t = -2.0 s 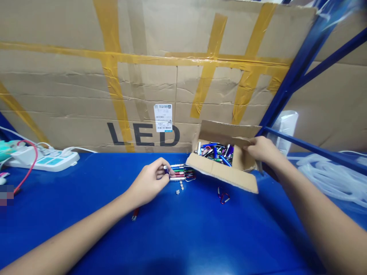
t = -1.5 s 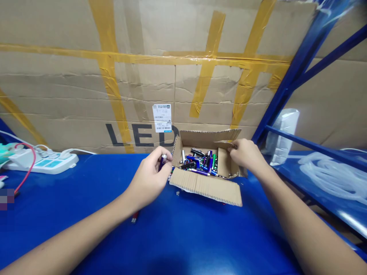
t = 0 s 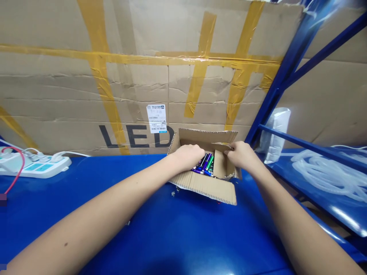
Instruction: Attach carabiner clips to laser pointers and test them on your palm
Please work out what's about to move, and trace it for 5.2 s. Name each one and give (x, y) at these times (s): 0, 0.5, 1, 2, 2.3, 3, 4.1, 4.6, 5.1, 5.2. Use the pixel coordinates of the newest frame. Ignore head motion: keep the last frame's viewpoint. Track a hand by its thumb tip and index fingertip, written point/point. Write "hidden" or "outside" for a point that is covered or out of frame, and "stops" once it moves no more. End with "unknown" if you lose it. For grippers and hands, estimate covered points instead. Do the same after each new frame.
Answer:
small open cardboard box: (204, 166) (221, 176) (254, 196) stops
blue-purple laser pointer: hidden hidden hidden (151, 185) (157, 190) (154, 189) (159, 191) (157, 196) stops
left hand: (197, 158)/(196, 161) (194, 159)/(194, 164) (162, 180)/(159, 187) (154, 192)/(159, 175) (161, 199)/(163, 179) (161, 195)/(153, 188) (155, 187)/(157, 188) (156, 187)/(155, 193) (156, 194)/(156, 197) (156, 192)/(156, 196)

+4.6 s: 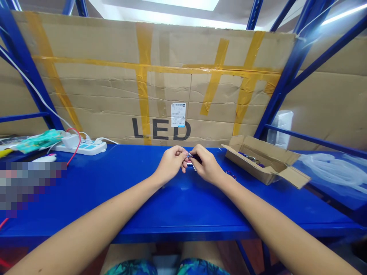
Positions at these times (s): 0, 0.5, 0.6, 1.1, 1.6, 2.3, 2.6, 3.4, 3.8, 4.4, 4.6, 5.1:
blue-purple laser pointer: (189, 157) (188, 157) (188, 158) (189, 159) (190, 156) (193, 155) (179, 146) (185, 157) (188, 157) (187, 160) (187, 162) (187, 155)
blue carabiner clip: (228, 173) (228, 173) (228, 173) (228, 173) (228, 173) (228, 173) (228, 173) (201, 159) (197, 157) (195, 159) (194, 159) (199, 156)
left hand: (188, 151)/(186, 155) (188, 156)/(187, 159) (188, 155)/(187, 158) (188, 159)/(188, 163) (187, 154)/(187, 159) (188, 152)/(188, 155) (174, 140)/(173, 142) (192, 159)/(192, 156) (192, 157)/(193, 158) (194, 163)/(193, 152) (194, 165)/(194, 154) (183, 159)/(183, 156)
right hand: (192, 156)/(191, 159) (191, 156)/(188, 161) (191, 155)/(189, 161) (189, 159)/(195, 166) (193, 158)/(192, 159) (190, 158)/(189, 155) (218, 155)/(219, 156) (203, 162)/(205, 164) (196, 154)/(203, 158) (197, 159)/(200, 161) (195, 161)/(197, 165) (199, 154)/(198, 158)

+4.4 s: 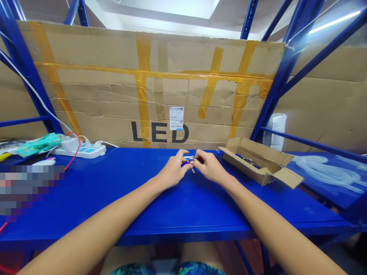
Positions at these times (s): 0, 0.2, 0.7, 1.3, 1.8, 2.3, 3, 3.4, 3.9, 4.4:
blue-purple laser pointer: (185, 162) (186, 164) (186, 158) (188, 159) (196, 152) stops
left hand: (192, 165)/(191, 154) (192, 167)/(192, 157) (182, 161)/(182, 159) (178, 143)/(182, 148) (164, 136)/(181, 143) stops
right hand: (195, 161)/(198, 163) (193, 163)/(195, 167) (197, 156)/(196, 160) (191, 157)/(194, 164) (199, 152)/(198, 157) stops

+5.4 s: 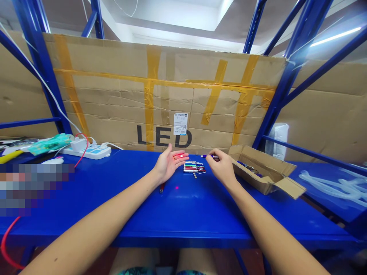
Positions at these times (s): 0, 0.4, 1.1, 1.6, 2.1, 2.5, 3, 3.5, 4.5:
blue-purple laser pointer: (208, 157) (207, 156) (196, 155) (192, 159) stops
red laser pointer: (162, 187) (162, 187) (162, 187) (162, 187) (162, 187) (163, 185) (174, 184) (210, 166) (200, 167)
left hand: (171, 143)/(186, 150) (172, 143)/(187, 150) (194, 155)/(195, 156) (190, 156)/(189, 158) (186, 156)/(186, 159) (169, 176)/(164, 173) (173, 183)/(176, 181) (192, 172)/(196, 174) (192, 166)/(193, 167)
right hand: (208, 156)/(209, 160) (208, 155)/(208, 159) (199, 157)/(198, 156) (199, 157)/(198, 160) (197, 158)/(197, 160) (198, 155)/(198, 160) (172, 189)/(177, 189) (212, 171)/(213, 173) (201, 172)/(199, 174)

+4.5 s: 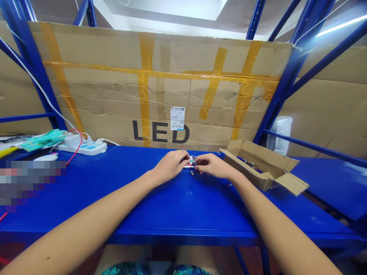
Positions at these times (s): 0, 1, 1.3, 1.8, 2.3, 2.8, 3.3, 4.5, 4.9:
left hand: (187, 162)/(189, 162) (190, 172)/(191, 176) (189, 173)/(189, 178) (193, 164)/(198, 163) (191, 173)/(192, 176) (192, 166)/(198, 166) (170, 177)/(174, 179) (187, 161)/(187, 163) (189, 163)/(188, 164)
right hand: (196, 168)/(194, 170) (202, 167)/(196, 166) (204, 170)/(197, 170) (203, 170)/(197, 170) (205, 170)/(199, 171) (202, 171)/(198, 172) (200, 171)/(199, 173) (190, 167)/(188, 164) (190, 163)/(189, 168)

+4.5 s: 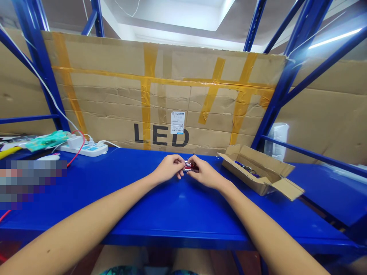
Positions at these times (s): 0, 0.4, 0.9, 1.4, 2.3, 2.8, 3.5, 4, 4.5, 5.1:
red laser pointer: (190, 166) (188, 165) (191, 165) (190, 166) (190, 166) (186, 161) (179, 156) (185, 166) (184, 163) (188, 165)
left hand: (186, 164)/(186, 166) (188, 165)/(187, 167) (187, 165)/(187, 167) (188, 168)/(188, 170) (187, 167)/(188, 170) (188, 165)/(188, 161) (181, 156)/(185, 155) (193, 169)/(196, 167) (188, 164)/(183, 168) (187, 166)/(189, 166)
right hand: (189, 170)/(187, 167) (189, 166)/(188, 171) (189, 166)/(192, 168) (189, 166)/(190, 173) (188, 170)/(191, 171) (188, 161)/(189, 171) (217, 188)/(225, 184) (196, 174)/(196, 172) (190, 165)/(192, 170) (195, 166)/(191, 171)

